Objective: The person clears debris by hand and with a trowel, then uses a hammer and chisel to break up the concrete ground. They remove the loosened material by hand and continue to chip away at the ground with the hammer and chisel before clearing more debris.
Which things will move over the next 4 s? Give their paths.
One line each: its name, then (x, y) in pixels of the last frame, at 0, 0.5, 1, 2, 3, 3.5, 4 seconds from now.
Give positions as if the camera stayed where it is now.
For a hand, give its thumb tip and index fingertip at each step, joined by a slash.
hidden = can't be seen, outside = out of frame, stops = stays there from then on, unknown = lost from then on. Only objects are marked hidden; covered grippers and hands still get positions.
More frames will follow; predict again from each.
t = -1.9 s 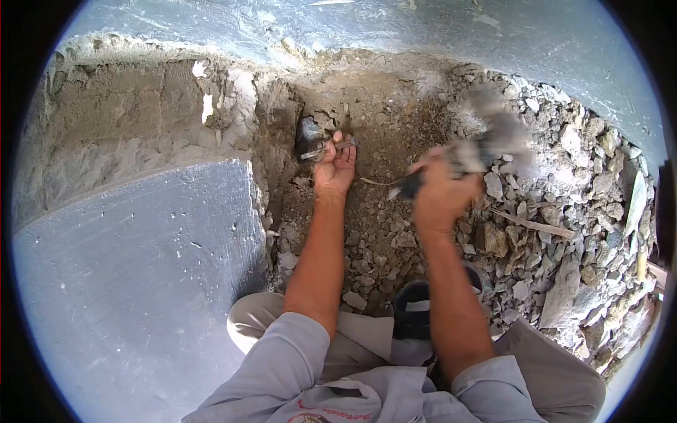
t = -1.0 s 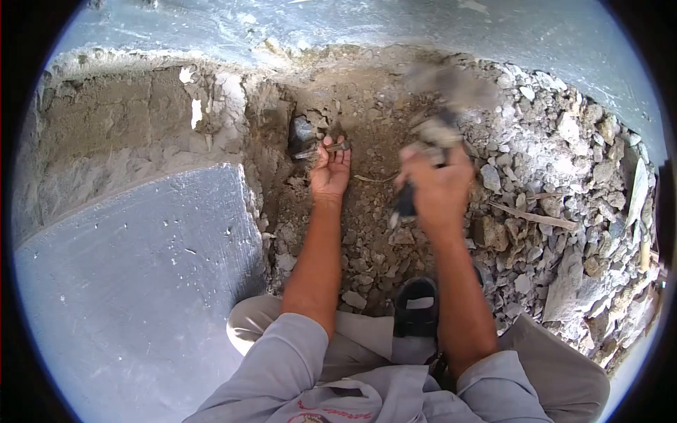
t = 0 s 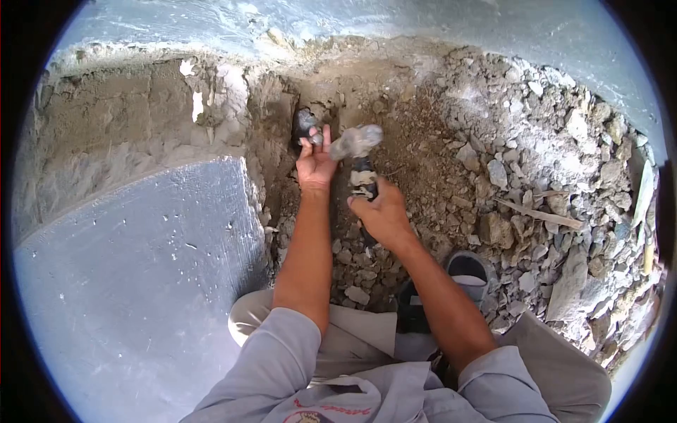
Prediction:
hammer with taped handle: (362, 174) (417, 150) (438, 132) hidden hidden hidden hidden
metal chisel: (314, 139) (324, 157) (351, 158) (117, 405) hidden hidden hidden
left hand: (301, 138)/(311, 131) (321, 148)/(325, 145) (352, 169)/(356, 180) (160, 412)/(170, 405) unknown
right hand: (354, 194)/(363, 184) (400, 174)/(416, 157) (457, 176)/(472, 148) (412, 122)/(414, 85) unknown

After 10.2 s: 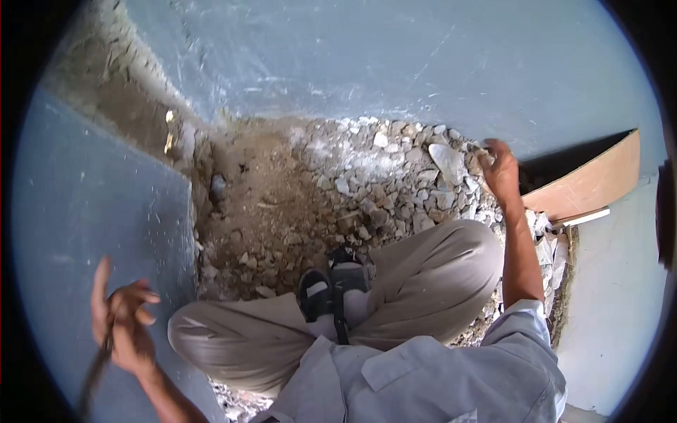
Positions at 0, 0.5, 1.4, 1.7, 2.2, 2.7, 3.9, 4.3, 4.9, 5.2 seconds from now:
hammer with taped handle: hidden (341, 255) (397, 157) (306, 123) (212, 148) (215, 153) (218, 142) (214, 152) (211, 151) (209, 78)
metal chisel: (102, 360) (200, 223) (258, 201) (241, 182) (232, 186) (219, 179) (205, 172) (209, 176) stops
left hand: (117, 304)/(102, 261) (207, 235)/(213, 229) (245, 201)/(248, 196) (230, 187)/(236, 174) (225, 188)/(226, 180) (216, 181)/(218, 167) (212, 171)/(210, 175) (218, 174)/(215, 175) stops
right hand: (476, 158)/(482, 148) (369, 260)/(373, 246) (415, 176)/(403, 154) (307, 143)/(302, 128) (208, 164)/(213, 154) (212, 161)/(221, 156) (219, 151)/(227, 140) (214, 154)/(225, 145) (213, 161)/(220, 147) (187, 110)/(195, 98)

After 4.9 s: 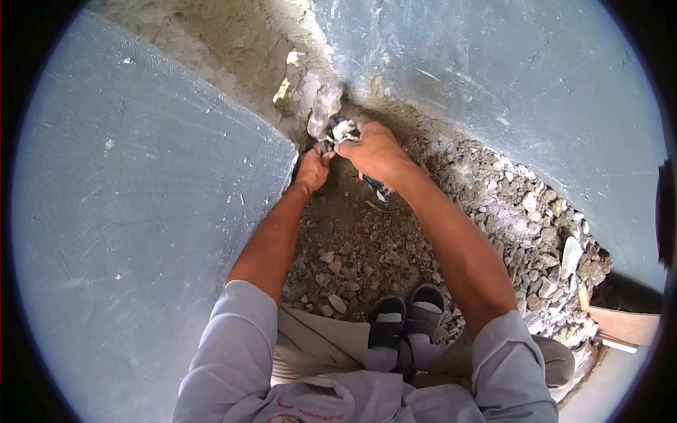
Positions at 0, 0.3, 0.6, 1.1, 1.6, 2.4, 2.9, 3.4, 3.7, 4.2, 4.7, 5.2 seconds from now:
hammer with taped handle: (344, 130) (407, 39) (347, 117) (356, 134) (344, 151) (422, 24) (374, 98) (365, 150) (469, 48) (489, 39) (464, 50) (362, 132)
right hand: (344, 146)/(357, 127) (349, 70)/(365, 55) (347, 135)/(355, 121) (352, 150)/(360, 139) (347, 171)/(356, 158) (381, 73)/(392, 44) (368, 123)/(382, 110) (360, 168)/(369, 160) (409, 62)/(428, 40) (457, 49)/(473, 36) (408, 99)/(429, 74) (362, 172)/(374, 142)

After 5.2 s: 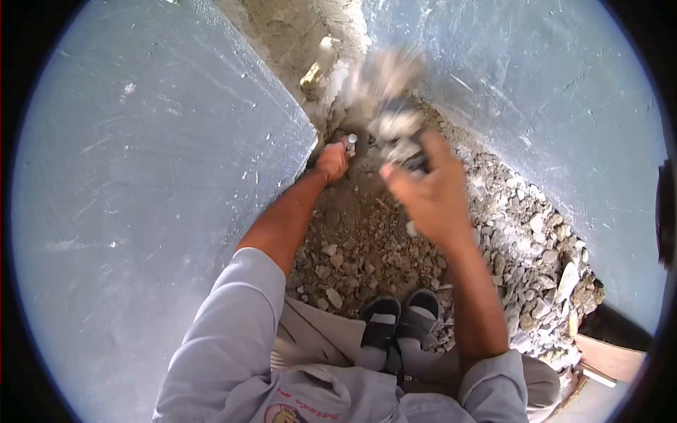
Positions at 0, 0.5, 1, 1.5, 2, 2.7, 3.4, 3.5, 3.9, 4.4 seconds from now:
hammer with taped handle: (397, 127) (381, 168) (445, 160) (408, 167) (413, 162) (371, 183) (371, 176) (379, 171) (380, 169) (377, 175)
metal chisel: (351, 146) (341, 158) (343, 165) (349, 176) (349, 177) (345, 183) stops
left hand: (350, 153)/(347, 147) (342, 160)/(343, 155) (351, 166)/(347, 164) (353, 175)/(348, 165) (353, 181)/(343, 161) (347, 192)/(341, 165) (347, 193)/(347, 176) (347, 191)/(346, 170) (344, 196)/(345, 172) (334, 190)/(346, 174)
right hand: (391, 167)/(406, 139) (378, 194)/(388, 170) (414, 173)/(422, 161) (388, 189)/(393, 176) (377, 176)/(387, 161) (376, 191)/(384, 174) (370, 204)/(381, 186) (369, 197)/(382, 177) (374, 195)/(383, 179) (372, 206)/(384, 189)

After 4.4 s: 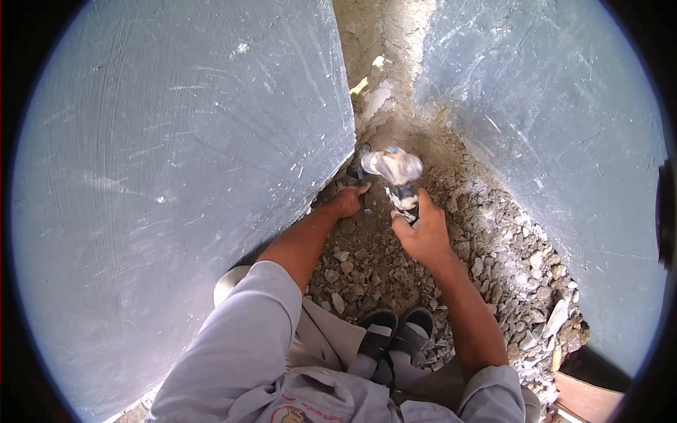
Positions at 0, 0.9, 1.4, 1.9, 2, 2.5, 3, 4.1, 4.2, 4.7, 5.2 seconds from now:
hammer with taped handle: (402, 194) (422, 229) (426, 271) (426, 274) (426, 274) (426, 274) (426, 274) (426, 274) (426, 274) hidden hidden
metal chisel: (364, 201) (364, 187) (360, 191) (359, 218) (351, 229) (329, 237) hidden (307, 215) (310, 216) (326, 225) (341, 233)
dark blue-gray stone fragment: hidden (354, 169) (354, 169) (354, 169) (354, 169) (354, 169) (390, 163) (574, 297) stops
left hand: (354, 201)/(367, 188) (368, 203)/(371, 190) (361, 201)/(356, 189) (316, 251)/(338, 218) (314, 251)/(338, 225) (310, 250)/(324, 239) (313, 251)/(327, 240) (304, 254)/(304, 248) (307, 254)/(314, 246) (313, 252)/(325, 240) (320, 249)/(327, 237)
right hand: (398, 220)/(410, 207) (433, 253)/(443, 241) (438, 269)/(445, 258) (379, 181)/(382, 175) (370, 176)/(372, 169) (358, 165)/(358, 161) (395, 166)/(398, 153) (404, 202)/(410, 193) (386, 184)/(392, 177) (363, 157)/(371, 153) (364, 162)/(367, 158)

